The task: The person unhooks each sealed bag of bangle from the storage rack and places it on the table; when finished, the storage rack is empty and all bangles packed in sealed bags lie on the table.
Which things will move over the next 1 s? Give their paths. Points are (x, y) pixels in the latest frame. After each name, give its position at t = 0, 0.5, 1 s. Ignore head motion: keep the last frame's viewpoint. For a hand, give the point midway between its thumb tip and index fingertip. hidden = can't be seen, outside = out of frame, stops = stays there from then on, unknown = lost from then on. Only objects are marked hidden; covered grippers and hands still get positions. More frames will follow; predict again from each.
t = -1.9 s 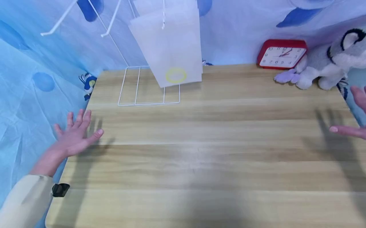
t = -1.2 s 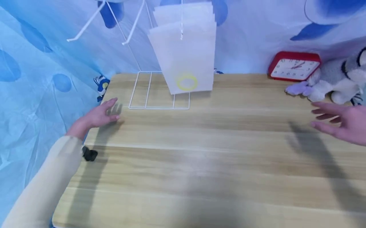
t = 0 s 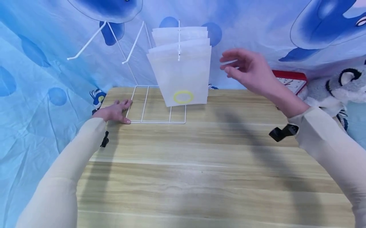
right hand: (221, 62) (206, 50) (190, 51)

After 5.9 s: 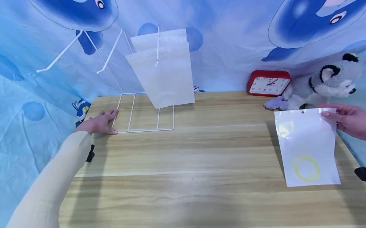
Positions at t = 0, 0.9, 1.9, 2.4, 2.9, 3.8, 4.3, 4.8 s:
sealed bag with yellow bangle: hidden (312, 154) (308, 156) (296, 169) stops

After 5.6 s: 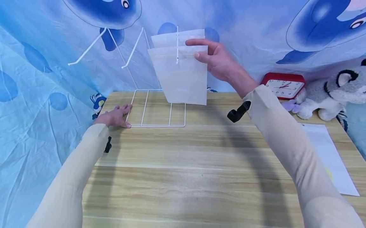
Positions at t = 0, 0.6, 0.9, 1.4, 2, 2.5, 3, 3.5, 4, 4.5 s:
sealed bag with white bangle: hidden (183, 82) (183, 85) (184, 88) (195, 97) (230, 104) (260, 117) (277, 131) (267, 130) (263, 132)

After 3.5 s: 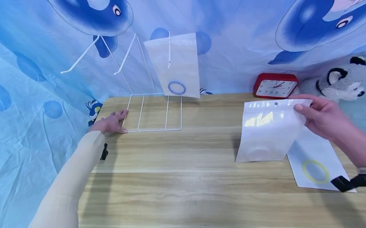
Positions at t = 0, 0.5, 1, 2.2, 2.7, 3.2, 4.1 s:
sealed bag with white bangle: (269, 131) (260, 130) (258, 132) (256, 137) stops
right hand: (289, 102) (270, 98) (263, 102) (262, 108) (263, 93) (229, 76) (185, 42)

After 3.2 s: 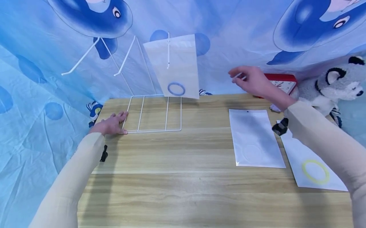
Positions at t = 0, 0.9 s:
right hand: (228, 76) (184, 43)

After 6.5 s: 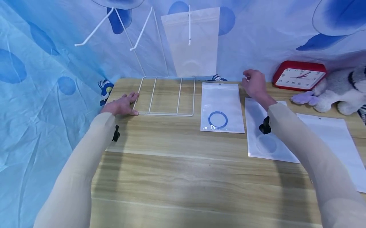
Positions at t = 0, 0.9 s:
right hand: (240, 73) (213, 13)

